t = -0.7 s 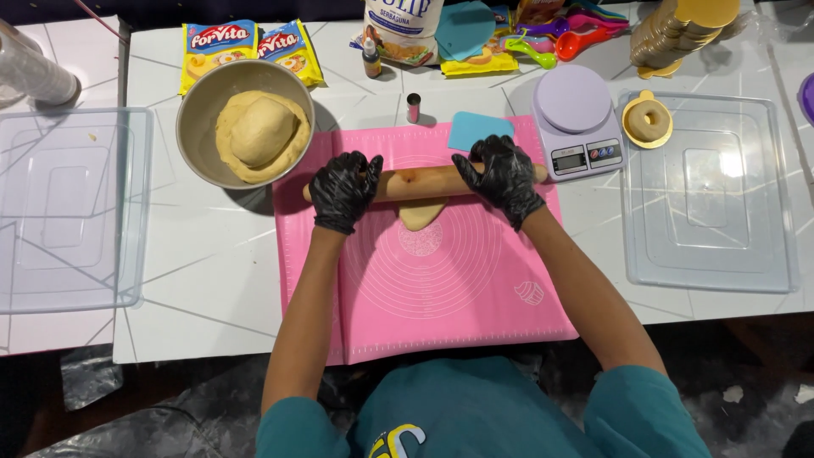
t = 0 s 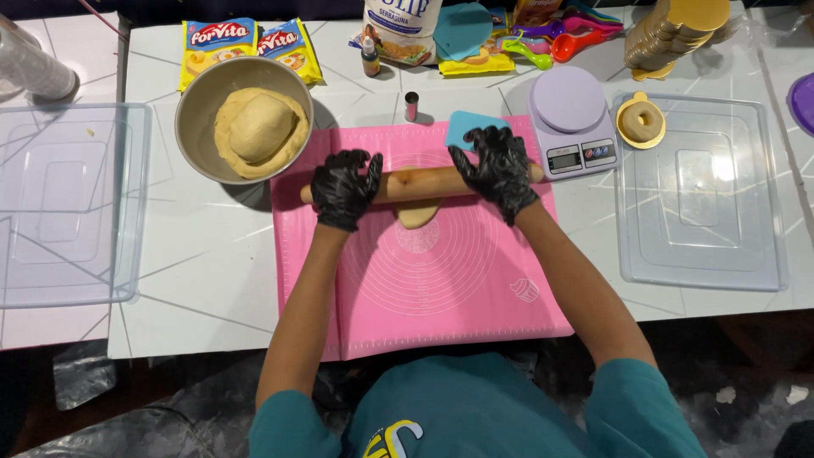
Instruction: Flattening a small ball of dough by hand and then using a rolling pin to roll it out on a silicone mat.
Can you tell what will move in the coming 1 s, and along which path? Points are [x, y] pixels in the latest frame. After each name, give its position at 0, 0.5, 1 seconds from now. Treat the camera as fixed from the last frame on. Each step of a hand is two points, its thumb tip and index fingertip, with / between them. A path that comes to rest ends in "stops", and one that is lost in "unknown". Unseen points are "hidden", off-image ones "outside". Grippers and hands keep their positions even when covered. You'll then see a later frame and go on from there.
left hand: [380, 162]/[366, 158] [376, 168]/[365, 159] [377, 191]/[364, 179]
right hand: [452, 151]/[468, 140] [455, 161]/[467, 160] [453, 181]/[463, 167]

